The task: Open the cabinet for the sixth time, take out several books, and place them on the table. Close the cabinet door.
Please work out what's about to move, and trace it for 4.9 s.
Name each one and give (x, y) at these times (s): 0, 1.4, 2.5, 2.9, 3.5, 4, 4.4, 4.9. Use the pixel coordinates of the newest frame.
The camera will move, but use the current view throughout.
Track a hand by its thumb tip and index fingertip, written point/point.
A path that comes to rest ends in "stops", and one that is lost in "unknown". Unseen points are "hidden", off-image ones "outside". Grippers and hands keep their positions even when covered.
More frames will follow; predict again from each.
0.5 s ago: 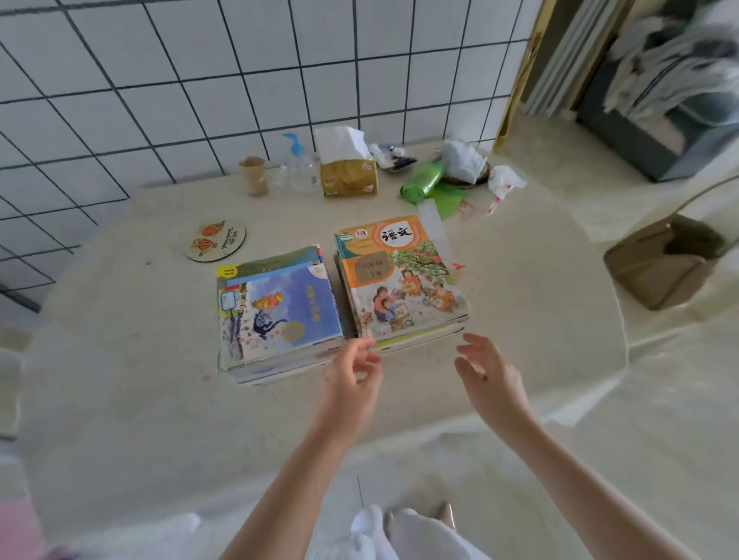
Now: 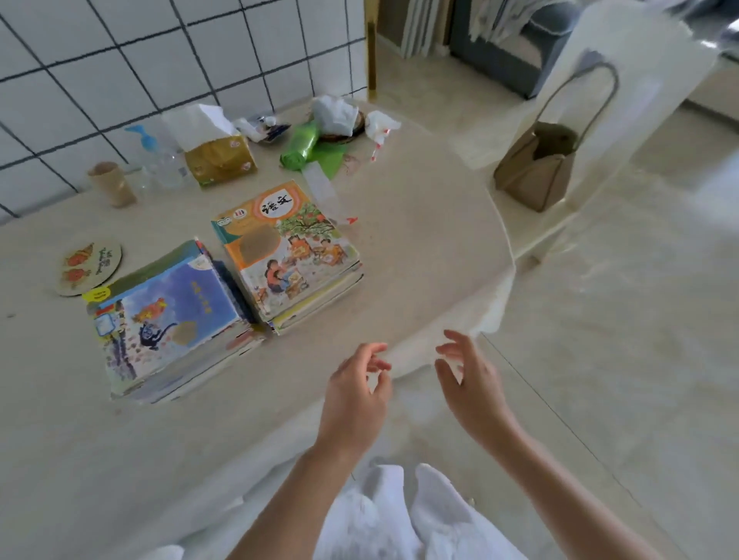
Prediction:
left hand: (384, 373)/(391, 349) outside unknown
right hand: (442, 363)/(443, 336) outside unknown

